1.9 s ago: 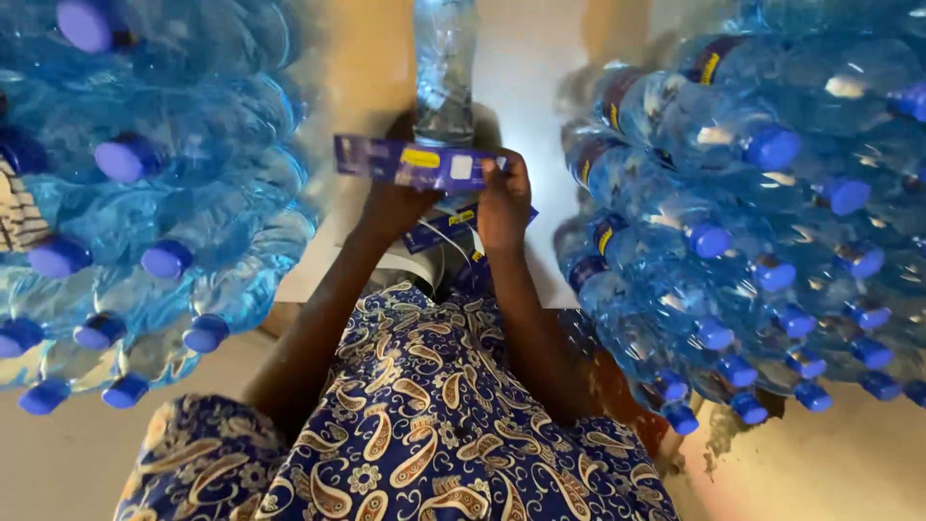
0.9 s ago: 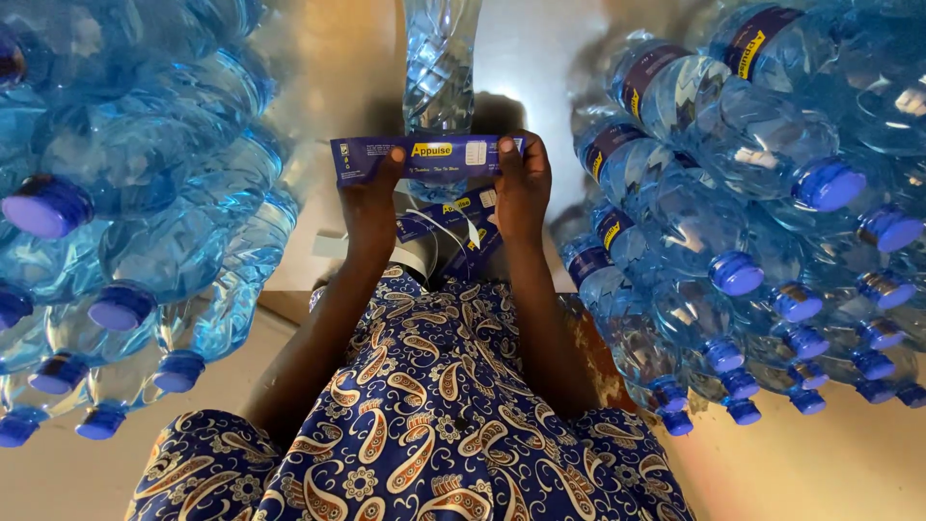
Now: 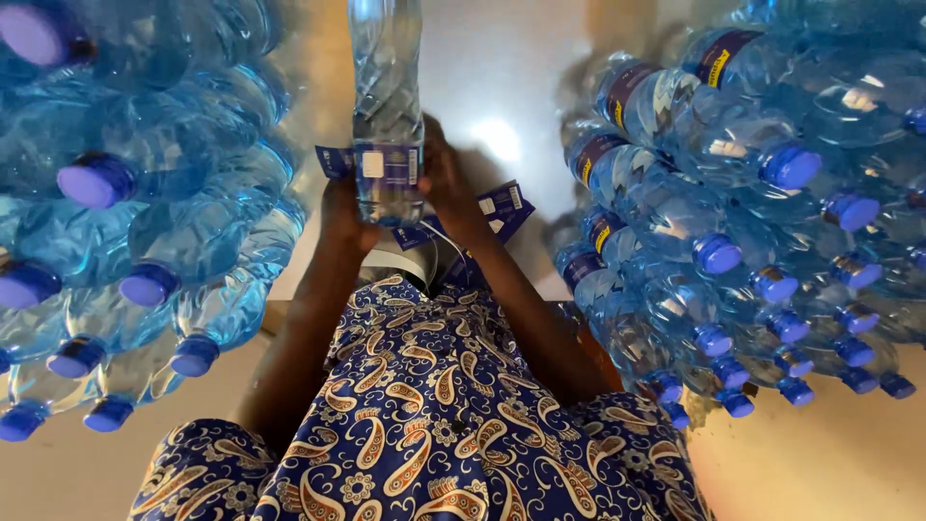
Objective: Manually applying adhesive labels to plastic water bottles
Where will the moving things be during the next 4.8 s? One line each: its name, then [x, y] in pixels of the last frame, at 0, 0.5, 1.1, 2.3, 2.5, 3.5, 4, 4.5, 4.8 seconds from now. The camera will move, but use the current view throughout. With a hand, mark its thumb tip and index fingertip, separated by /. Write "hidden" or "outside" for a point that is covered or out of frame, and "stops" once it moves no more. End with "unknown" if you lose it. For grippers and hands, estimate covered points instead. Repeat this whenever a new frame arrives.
blue-capped water bottle: [388, 101] [418, 138] [516, 186] [607, 144] stops
purple adhesive label: [383, 164] [399, 202] hidden hidden hidden hidden hidden hidden hidden
purple adhesive label: hidden hidden hidden [536, 237] [543, 250] [515, 332] [521, 359] [504, 369] [385, 297]
left hand: [376, 172]/[383, 166] [367, 169]/[348, 160] [485, 241]/[486, 131] [522, 222]/[529, 203] [524, 260]/[523, 238] [459, 287]/[460, 289] [466, 321]/[459, 262] [519, 362]/[501, 347] [264, 300]/[253, 297]
right hand: [420, 182]/[409, 123] [465, 77]/[391, 77] [464, 226]/[584, 155] [551, 271]/[569, 251] [541, 271]/[535, 269] [535, 367]/[534, 352] [564, 372]/[573, 367] [521, 408]/[529, 376] [520, 301]/[517, 305]

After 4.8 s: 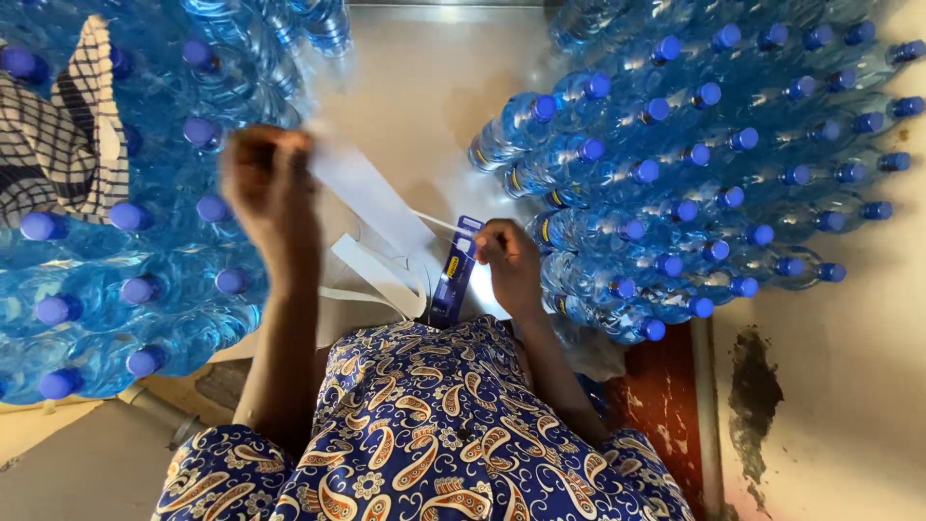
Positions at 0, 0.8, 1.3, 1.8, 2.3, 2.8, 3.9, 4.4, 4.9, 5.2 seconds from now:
blue-capped water bottle: hidden hidden hidden hidden [394, 144] [397, 161] [397, 161] [376, 175] [386, 173] [417, 165]
purple adhesive label: [373, 195] [402, 195] [668, 172] [449, 197] [366, 151] [397, 219] [399, 222] [383, 226] [377, 214] [412, 220]
white backing paper scraps: [376, 275] [376, 275] [379, 271] [384, 247] stops
left hand: [298, 135]/[290, 147] [391, 164]/[379, 159] [367, 300]/[354, 291] outside [394, 151]/[386, 169] [378, 223]/[362, 217] [380, 219]/[372, 222] [362, 226]/[365, 228] [369, 205]/[362, 211] [376, 193]/[386, 210]
right hand: [480, 232]/[480, 239] [399, 174]/[392, 159] [790, 197]/[797, 162] [549, 224]/[513, 221] [402, 159]/[411, 137] [431, 219]/[440, 209] [432, 209]/[430, 216] [404, 182]/[396, 177] [398, 140]/[380, 154] [453, 127]/[388, 122]

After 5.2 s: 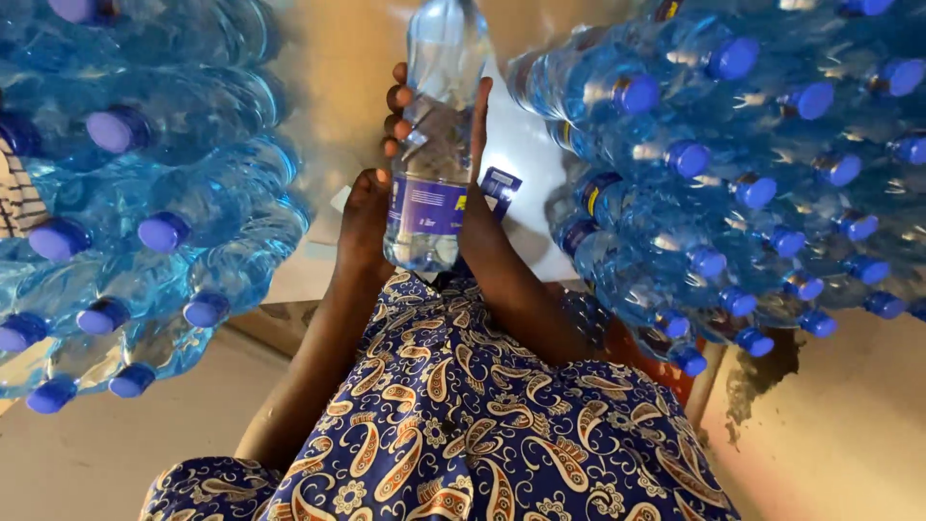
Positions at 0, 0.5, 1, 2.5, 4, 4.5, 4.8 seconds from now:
blue-capped water bottle: [437, 137] [506, 182] [552, 152] [566, 183] stops
purple adhesive label: hidden hidden [466, 241] [482, 272] [540, 300] [560, 326] [545, 346]
left hand: [383, 166]/[397, 178] [507, 194]/[498, 127] [525, 183]/[528, 111] [494, 246]/[503, 229] [541, 335]/[548, 282] [547, 359]/[565, 310] [545, 378]/[572, 323]
right hand: [492, 77]/[398, 75] [473, 204]/[546, 154] [489, 195]/[517, 178] [529, 240]/[517, 244] [552, 299]/[544, 301] [574, 335]/[558, 330] [539, 349]/[535, 333]

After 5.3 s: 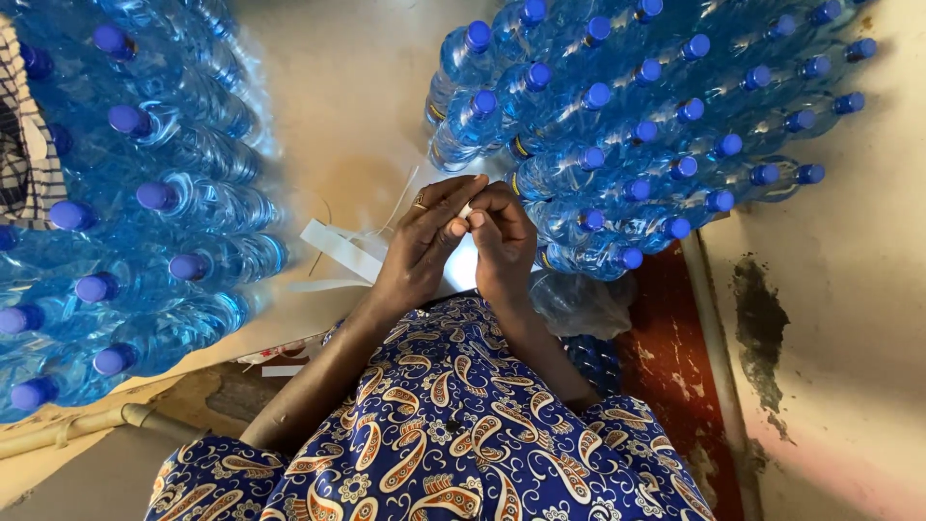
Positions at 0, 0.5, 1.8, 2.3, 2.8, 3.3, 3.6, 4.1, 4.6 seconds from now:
purple adhesive label: [466, 213] [444, 242] [424, 191] [328, 157] [373, 190] [387, 159] [386, 142] [434, 134] [438, 107]
left hand: [461, 222]/[481, 180] [433, 204]/[416, 157] [379, 186]/[385, 188] [291, 135]/[288, 129] [390, 171]/[376, 160] [299, 137]/[303, 143] [314, 152]/[301, 158] [413, 180]/[391, 167] [379, 168]/[380, 175]
right hand: [478, 212]/[475, 215] [474, 218]/[460, 199] [450, 202]/[458, 188] [398, 209]/[388, 184] [385, 174]/[379, 178] [424, 160]/[424, 152] [470, 135]/[467, 126] [432, 194]/[432, 154] [416, 196]/[424, 179]

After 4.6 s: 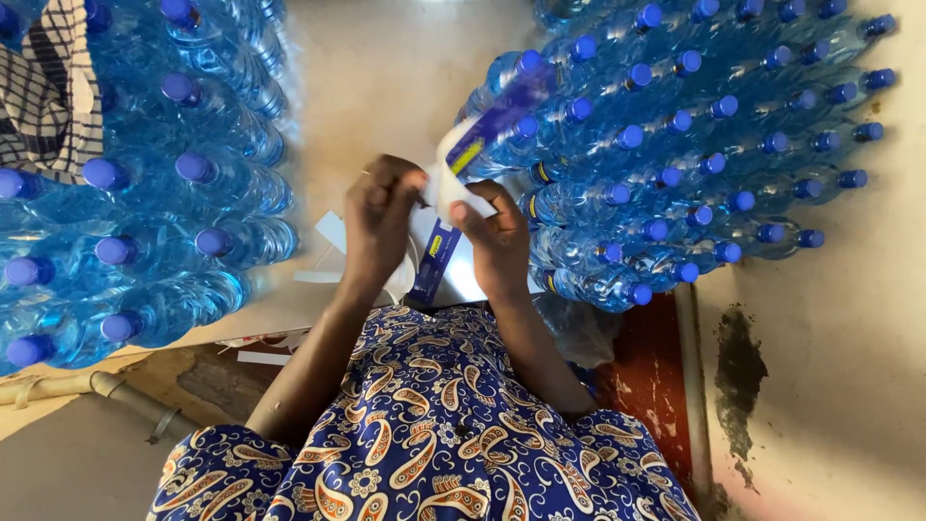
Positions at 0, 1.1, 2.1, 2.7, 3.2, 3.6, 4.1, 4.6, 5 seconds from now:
blue-capped water bottle: [249, 243] [249, 243] [297, 216] [393, 139] [393, 146] stops
purple adhesive label: [489, 127] [393, 214] [474, 273] [390, 159] [385, 202] [386, 194] [386, 193] [385, 190] [381, 187]
left hand: [425, 176]/[422, 183] [372, 205]/[354, 202] [339, 233]/[258, 208] [410, 192]/[368, 170] [361, 178]/[363, 175] [368, 176]/[362, 181] [359, 171]/[356, 179] stops
right hand: [453, 208]/[461, 193] [450, 283]/[463, 232] [528, 267]/[523, 249] [432, 156]/[433, 157] [425, 210]/[426, 203] [427, 198]/[425, 196] [429, 196]/[429, 194] [429, 190]/[428, 192] [406, 174]/[405, 175]

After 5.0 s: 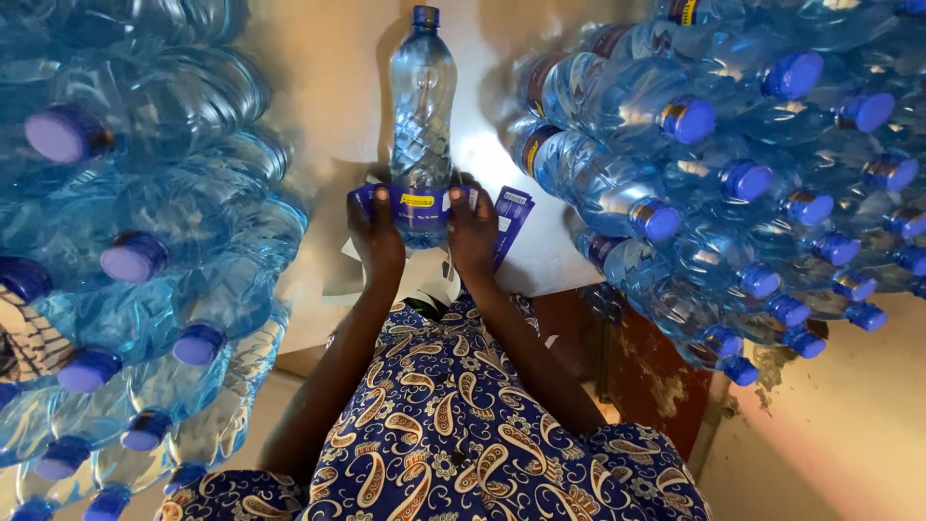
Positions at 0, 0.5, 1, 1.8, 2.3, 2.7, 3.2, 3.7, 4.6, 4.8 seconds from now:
blue-capped water bottle: [422, 133] [388, 148] [391, 166] [584, 398] [616, 393] [628, 295] [640, 297] stops
purple adhesive label: [420, 205] [395, 207] [386, 211] [517, 394] hidden hidden hidden hidden hidden hidden
purple adhesive label: [509, 224] [509, 224] [509, 224] [509, 224] [509, 224] [509, 224] [487, 269] [482, 234] [488, 364] [532, 378]
white backing paper scraps: [425, 275] [425, 275] [425, 275] [425, 275] [425, 275] [425, 275] [425, 275] [361, 276] hidden hidden
left hand: [385, 184]/[384, 192] [374, 207]/[381, 197] [357, 191]/[362, 187] [467, 372]/[482, 367] [575, 360]/[587, 296] [563, 244]/[591, 196] [503, 262]/[494, 216] [427, 255]/[431, 237] [497, 384]/[508, 347] [555, 396]/[548, 368]
right hand: [451, 184]/[449, 183] [425, 186]/[412, 163] [432, 155]/[418, 136] [612, 335]/[544, 247] [561, 360]/[637, 324] [577, 276]/[654, 260] [482, 244]/[528, 202] [510, 213]/[526, 201] [537, 358]/[535, 362] [575, 371]/[588, 354]

